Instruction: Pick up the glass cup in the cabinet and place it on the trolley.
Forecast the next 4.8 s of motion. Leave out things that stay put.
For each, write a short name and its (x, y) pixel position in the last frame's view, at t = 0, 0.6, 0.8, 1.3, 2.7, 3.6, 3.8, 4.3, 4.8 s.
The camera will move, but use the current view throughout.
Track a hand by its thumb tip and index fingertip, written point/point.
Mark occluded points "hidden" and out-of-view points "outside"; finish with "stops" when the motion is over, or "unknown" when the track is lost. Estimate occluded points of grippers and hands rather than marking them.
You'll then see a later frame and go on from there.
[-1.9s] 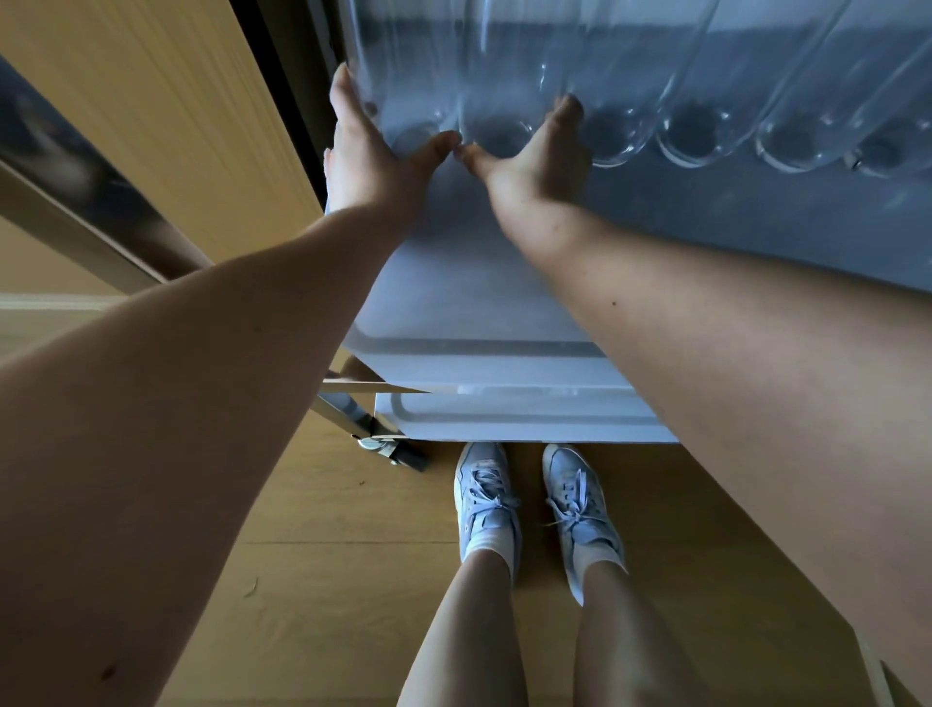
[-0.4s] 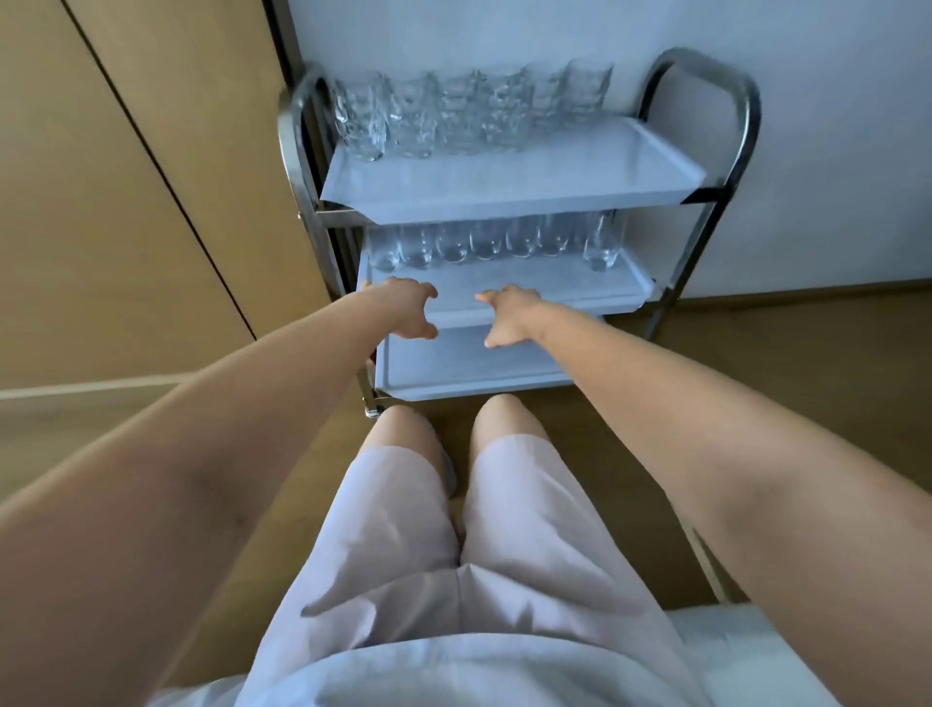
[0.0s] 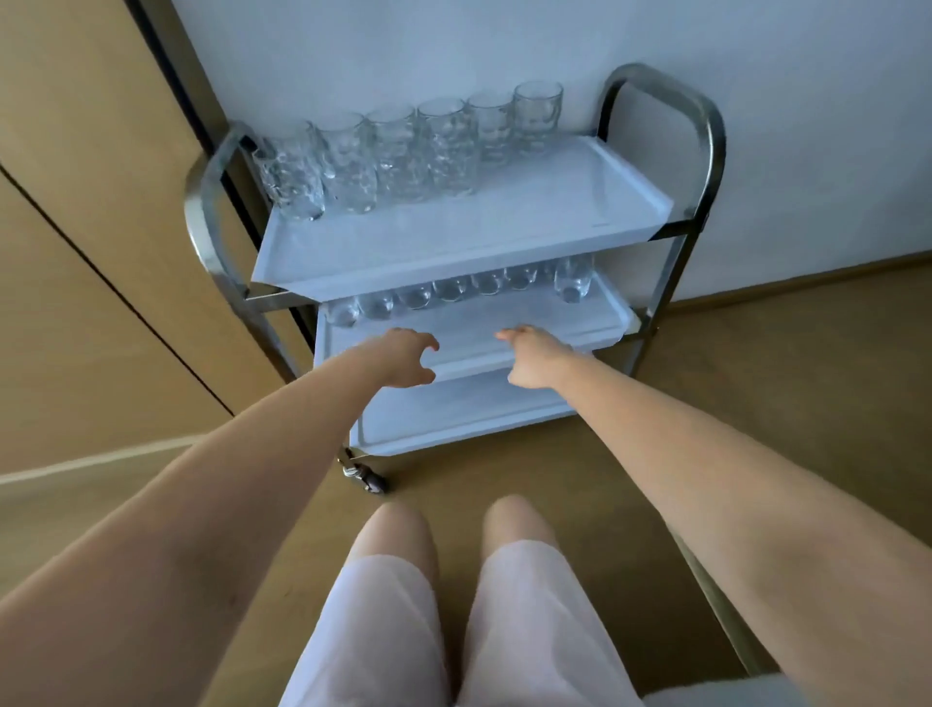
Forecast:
left hand: (433, 370)/(435, 341) (853, 96)/(833, 109) outside outside unknown
right hand: (523, 368)/(499, 330) outside outside unknown

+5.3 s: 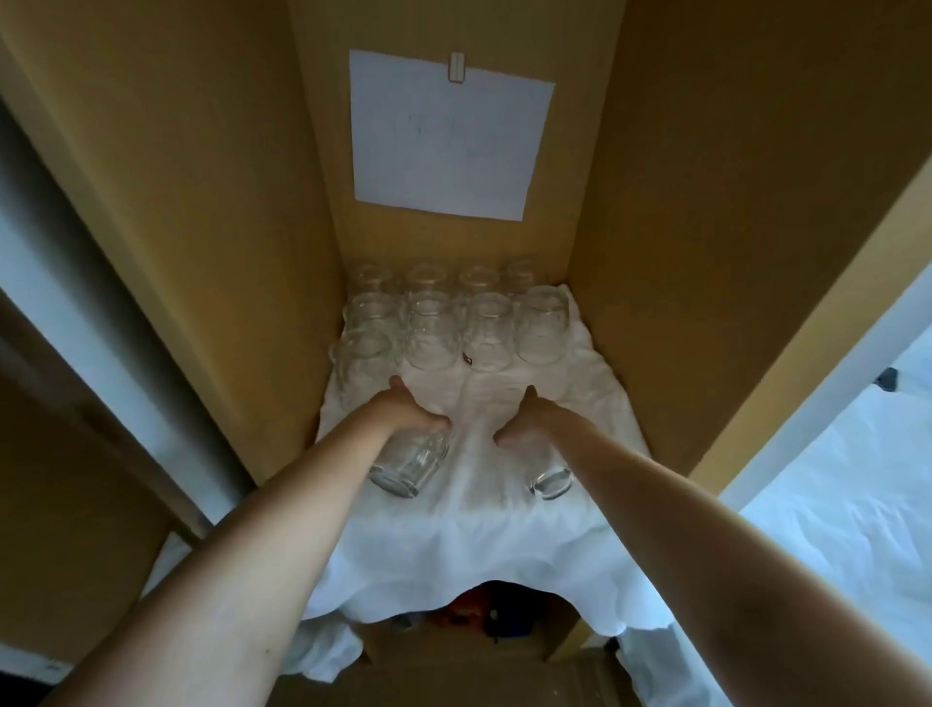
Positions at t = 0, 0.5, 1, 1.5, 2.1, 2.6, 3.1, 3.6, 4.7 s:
dimpled glass mug: (409, 456) (418, 451) (423, 464) (526, 608) outside outside outside outside outside
tall smooth glass tumbler: (540, 461) (533, 449) (535, 438) (634, 594) outside outside outside outside outside
left hand: (467, 426)/(399, 374) (467, 415)/(425, 368) (475, 453)/(408, 395) (565, 654)/(526, 512) outside outside outside outside outside
right hand: (496, 441)/(539, 383) (482, 432)/(529, 380) (502, 440)/(567, 390) (596, 589)/(658, 566) outside outside outside unknown

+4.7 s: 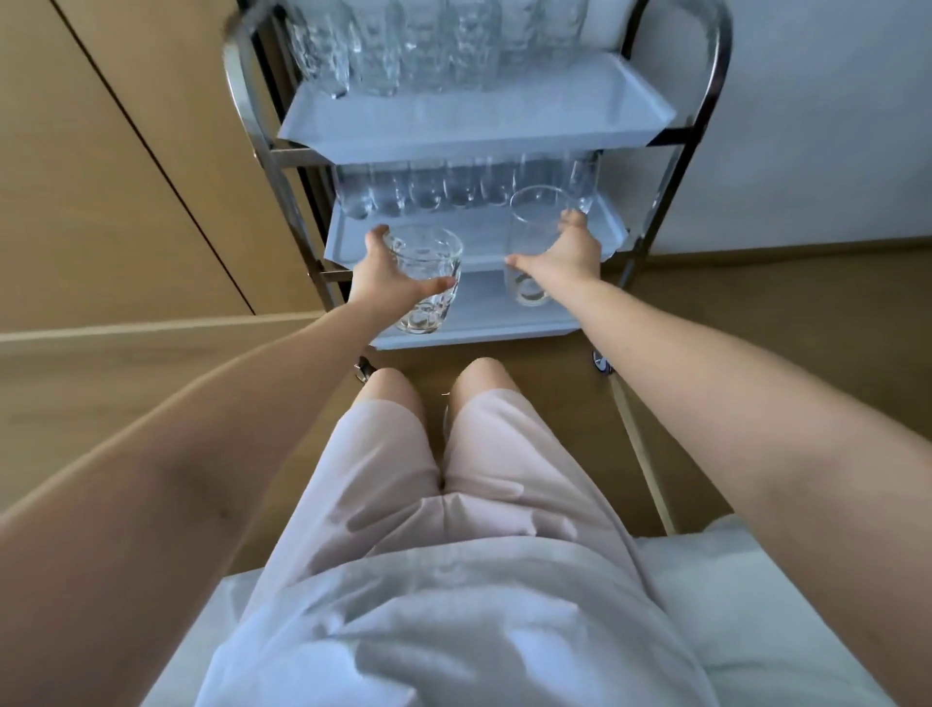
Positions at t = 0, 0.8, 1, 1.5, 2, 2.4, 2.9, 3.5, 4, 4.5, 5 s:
dimpled glass mug: (424, 278) (390, 333) (390, 275) (370, 83) (381, 89) stops
tall smooth glass tumbler: (536, 245) (480, 304) (471, 279) (481, 72) (438, 117) (409, 226) (374, 223) (362, 214) (357, 203) (351, 198) (357, 208)
left hand: (455, 277)/(387, 226) (413, 326)/(357, 297) (414, 262)/(356, 229) (396, 53)/(325, 29) (403, 68)/(334, 43) (367, 190)/(338, 163) (341, 335)/(341, 322) (344, 272)/(344, 258) (368, 203)/(332, 193) (367, 208)/(320, 200) (371, 164)/(370, 166)
right hand: (507, 253)/(559, 215) (460, 316)/(503, 286) (449, 291)/(487, 261) (457, 82)/(499, 52) (429, 135)/(446, 107) (400, 251)/(418, 218) (359, 232)/(390, 208) (349, 228)/(383, 204) (363, 243)/(382, 213) (372, 246)/(379, 222) (405, 200)/(395, 202)

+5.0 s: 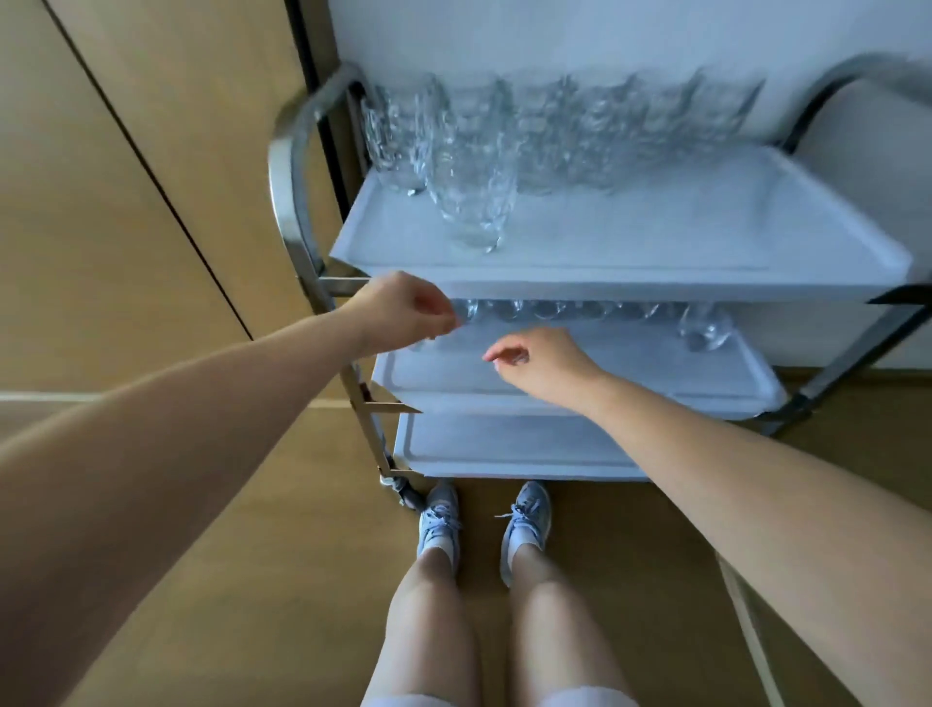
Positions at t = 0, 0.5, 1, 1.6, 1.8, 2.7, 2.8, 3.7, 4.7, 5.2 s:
dimpled glass mug: (473, 182) (473, 182) (481, 185) (698, 148) (742, 132) (676, 142) (681, 130) hidden hidden hidden
left hand: (460, 321)/(455, 319) (522, 204)/(499, 108) (481, 210)/(439, 145) (618, 85)/(617, 58) (642, 122)/(631, 57) (653, 143)/(612, 97) (657, 125)/(619, 91) outside unknown
right hand: (499, 363)/(483, 360) (610, 213)/(602, 170) (499, 199)/(486, 153) (700, 141)/(700, 164) (748, 121)/(747, 145) (673, 138)/(670, 150) (674, 128)/(680, 131) unknown

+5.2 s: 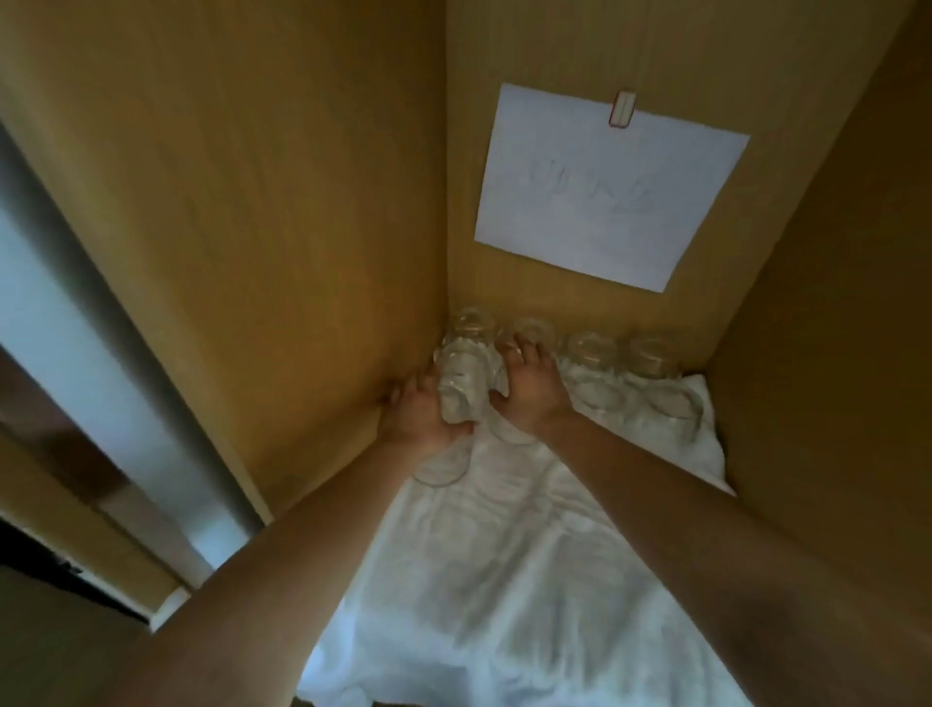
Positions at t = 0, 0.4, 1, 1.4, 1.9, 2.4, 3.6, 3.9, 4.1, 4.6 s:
dimpled glass mug: (440, 445) (442, 431) (442, 445) (452, 506) (471, 513) (470, 511) (455, 450) (451, 457) (451, 460) (474, 466)
dimpled glass mug: (515, 404) (513, 402) (514, 413) (519, 460) (527, 467) (539, 474) (537, 466) (542, 470) (552, 475) (593, 507)
left hand: (476, 422)/(432, 365) (476, 424)/(440, 375) (476, 462)/(442, 403) (476, 574)/(477, 523) (461, 449)/(438, 456) (486, 464)/(455, 474) (486, 466)/(430, 384) (467, 481)/(495, 403) (480, 481)/(486, 406) (520, 448)/(468, 395)
right hand: (489, 390)/(501, 337) (497, 406)/(516, 344) (495, 430)/(517, 378) (500, 488)/(525, 473) (518, 412)/(544, 391) (530, 451)/(527, 406) (521, 427)/(502, 442) (533, 424)/(504, 431) (527, 438)/(517, 434) (631, 467)/(626, 451)

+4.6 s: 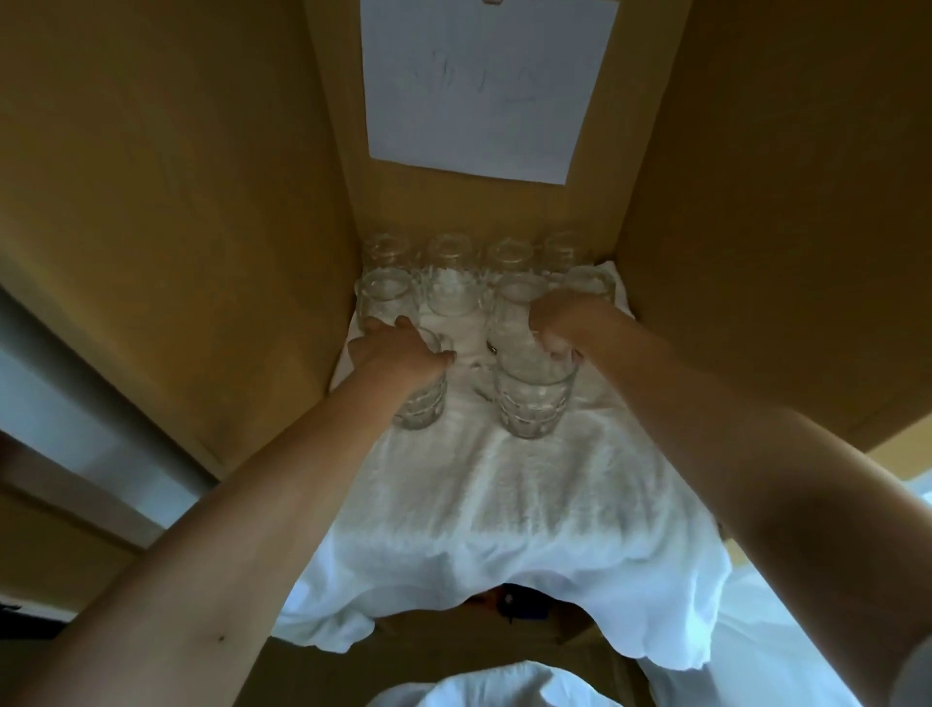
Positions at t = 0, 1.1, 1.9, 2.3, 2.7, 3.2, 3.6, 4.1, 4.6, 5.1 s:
dimpled glass mug: (417, 382) (419, 381) (469, 434) (631, 688) outside outside hidden hidden hidden hidden
dimpled glass mug: (533, 391) (535, 389) (595, 501) outside outside hidden hidden hidden hidden hidden
left hand: (457, 353)/(396, 317) (442, 395)/(441, 383) (491, 471)/(479, 462) outside/(654, 684) outside outside unknown
right hand: (561, 347)/(555, 336) (481, 398)/(501, 362) (575, 516)/(587, 517) outside outside unknown

